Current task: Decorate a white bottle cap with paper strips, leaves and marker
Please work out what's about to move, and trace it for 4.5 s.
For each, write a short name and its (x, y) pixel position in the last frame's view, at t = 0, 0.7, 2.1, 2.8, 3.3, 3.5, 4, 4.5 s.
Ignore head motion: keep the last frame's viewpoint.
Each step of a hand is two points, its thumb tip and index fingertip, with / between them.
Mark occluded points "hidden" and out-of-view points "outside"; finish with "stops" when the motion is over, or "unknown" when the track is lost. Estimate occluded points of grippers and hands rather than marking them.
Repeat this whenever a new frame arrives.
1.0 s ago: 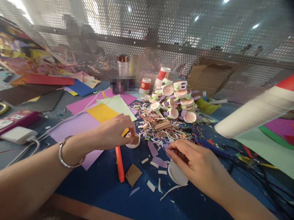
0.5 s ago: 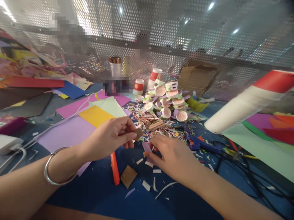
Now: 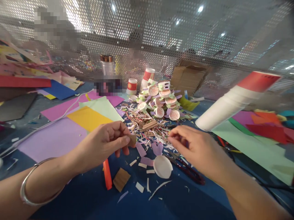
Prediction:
small brown cardboard disc: (132, 141) (135, 145) (131, 132) (130, 133) (130, 134) (130, 133) (127, 125) (129, 128)
blue hot glue gun: (189, 142) (188, 141) (174, 147) (174, 151) (176, 152) (175, 152) (186, 146) (191, 139)
left hand: (133, 137)/(129, 139) (139, 142)/(136, 148) (136, 134)/(132, 136) (135, 136)/(132, 137) (135, 137)/(132, 138) (134, 137)/(131, 138) (128, 122)/(126, 126) (128, 125)/(128, 128)
right hand: (171, 138)/(172, 142) (193, 143)/(188, 137) (170, 155)/(163, 155) (175, 165)/(160, 159) (175, 164)/(162, 161) (174, 165)/(163, 161) (179, 152)/(176, 147) (187, 139)/(187, 136)

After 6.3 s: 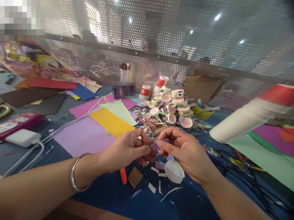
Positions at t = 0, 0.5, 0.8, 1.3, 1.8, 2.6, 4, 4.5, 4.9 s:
small brown cardboard disc: (149, 145) hidden hidden hidden hidden (156, 144) (149, 137) stops
blue hot glue gun: (215, 160) (215, 160) (215, 160) (215, 160) (215, 160) (215, 160) (201, 148) (197, 156) (191, 163)
purple paper leaf: (156, 146) (156, 146) (157, 147) (162, 145) (160, 140) (152, 140) (136, 132) stops
left hand: (157, 148)/(149, 145) (161, 150)/(149, 147) (160, 149)/(150, 148) (161, 149)/(150, 150) (159, 144)/(151, 147) (159, 151)/(157, 150) (150, 136)/(149, 139) (150, 135)/(145, 135) (150, 136)/(146, 136)
right hand: (156, 142)/(160, 141) (155, 142)/(159, 143) (155, 143)/(159, 143) (154, 147)/(155, 147) (157, 147)/(156, 145) (153, 153)/(157, 144) (205, 149)/(201, 143) (188, 157)/(185, 151) (187, 162)/(181, 158)

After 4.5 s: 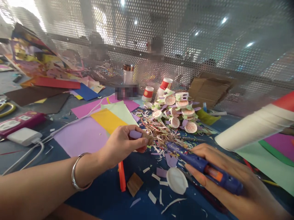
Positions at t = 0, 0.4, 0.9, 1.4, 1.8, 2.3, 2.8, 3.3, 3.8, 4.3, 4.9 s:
small brown cardboard disc: (149, 139) (150, 141) (149, 141) (150, 141) (150, 141) (150, 142) (151, 145) (151, 146) (150, 145) (152, 147) (155, 152)
blue hot glue gun: (204, 166) (196, 174) (192, 173) (192, 173) (193, 173) (195, 161) (219, 156) (212, 163) hidden hidden (221, 169)
purple paper leaf: (136, 134) (136, 135) (137, 137) (138, 138) (137, 137) (137, 137) (138, 137) (139, 138) (138, 138) (139, 140) (142, 145)
purple paper leaf: (174, 161) (174, 161) (174, 161) (174, 161) (174, 161) (174, 161) (174, 161) (174, 161) (173, 160) (169, 159) (161, 157)
purple paper leaf: (169, 159) (169, 159) (169, 159) (169, 159) (169, 159) (169, 159) (169, 159) (169, 159) (169, 160) (159, 155) hidden
left hand: (152, 140)/(147, 139) (152, 142)/(148, 141) (152, 143)/(150, 143) (154, 144)/(150, 143) (153, 144)/(151, 143) (154, 145)/(151, 144) (154, 144)/(151, 145) (153, 145)/(151, 145) (152, 145)/(151, 145) (154, 146)/(151, 147) (161, 153)/(156, 153)
right hand: (194, 167)/(190, 159) (192, 172)/(185, 167) (190, 174)/(182, 166) (193, 174)/(185, 169) (193, 173)/(189, 173) (198, 161)/(194, 162) (224, 159)/(215, 153) (214, 163)/(210, 154) (177, 161)/(172, 161) (174, 158)/(178, 162) (161, 156)/(166, 161)

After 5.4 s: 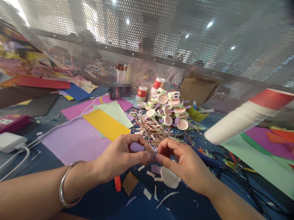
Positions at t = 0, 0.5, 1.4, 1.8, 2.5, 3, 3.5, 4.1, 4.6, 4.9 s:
purple paper leaf: (137, 147) (137, 148) (139, 147) (140, 148) (143, 147) (142, 147) (139, 143) (139, 143) (141, 138) (141, 139)
purple paper leaf: (155, 156) (156, 159) hidden hidden hidden hidden (158, 169) (158, 167) (157, 164) (156, 164)
left hand: (157, 155)/(150, 155) (158, 158)/(151, 157) (156, 156)/(152, 153) (158, 159)/(154, 157) (160, 167)/(154, 151) (157, 168)/(152, 153) (154, 161)/(150, 164) (155, 160)/(150, 162) (155, 146)/(151, 151) (156, 149)/(150, 153)
right hand: (154, 155)/(160, 159) (155, 158)/(155, 160) (157, 159)/(156, 156) (156, 161)/(156, 160) (157, 160)/(159, 164) (155, 160)/(158, 164) (158, 158)/(159, 164) stops

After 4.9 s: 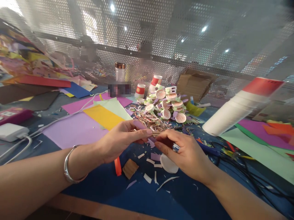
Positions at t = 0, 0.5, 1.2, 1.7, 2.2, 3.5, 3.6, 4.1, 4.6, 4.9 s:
small brown cardboard disc: (150, 133) (151, 136) (151, 137) (150, 140) hidden (148, 137) (148, 137) (149, 137) (150, 135) (150, 135)
purple paper leaf: (140, 125) (139, 133) (138, 135) (138, 139) hidden hidden hidden hidden (138, 135) (139, 134)
purple paper leaf: (154, 139) (157, 140) (161, 140) (160, 141) (158, 144) (158, 137) (158, 137) (160, 137) stops
left hand: (154, 131)/(149, 137) (150, 142)/(148, 128) (146, 143)/(150, 131) (145, 144)/(153, 139) (154, 144)/(152, 135) (148, 139)/(152, 130) (148, 139)/(152, 130) (151, 134)/(150, 127) (132, 113)/(132, 112) (131, 111)/(133, 111)
right hand: (155, 143)/(155, 145) (155, 145)/(156, 138) (158, 143)/(157, 137) (159, 145)/(155, 139) (158, 148)/(152, 142) (164, 142)/(160, 135) (164, 143)/(159, 135) (164, 142)/(160, 136) stops

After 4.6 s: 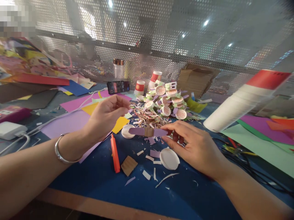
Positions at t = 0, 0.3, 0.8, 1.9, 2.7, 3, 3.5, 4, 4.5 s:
small brown cardboard disc: (149, 131) (149, 131) (147, 134) (142, 142) (142, 142) (142, 142) (142, 143) (147, 135) (152, 137)
purple paper leaf: (136, 131) (137, 131) (136, 134) (133, 137) (133, 137) (133, 137) (133, 138) (136, 130) (143, 132)
purple paper leaf: (160, 132) (161, 132) (157, 136) (151, 146) (151, 146) (151, 146) (151, 146) (157, 139) (161, 142)
left hand: (130, 110)/(130, 108) (129, 107)/(132, 107) (135, 108)/(131, 118) (136, 115)/(121, 123) (139, 121)/(130, 129) (138, 140)/(141, 131) (135, 141)/(142, 139) (139, 134)/(145, 128) (144, 138)/(155, 127)
right hand: (165, 137)/(161, 131) (164, 137)/(161, 131) (160, 140)/(157, 135) (163, 136)/(164, 144) (166, 130)/(167, 139) (166, 132)/(165, 137) (166, 131)/(164, 136) (165, 132)/(162, 134) (157, 137)/(156, 143)

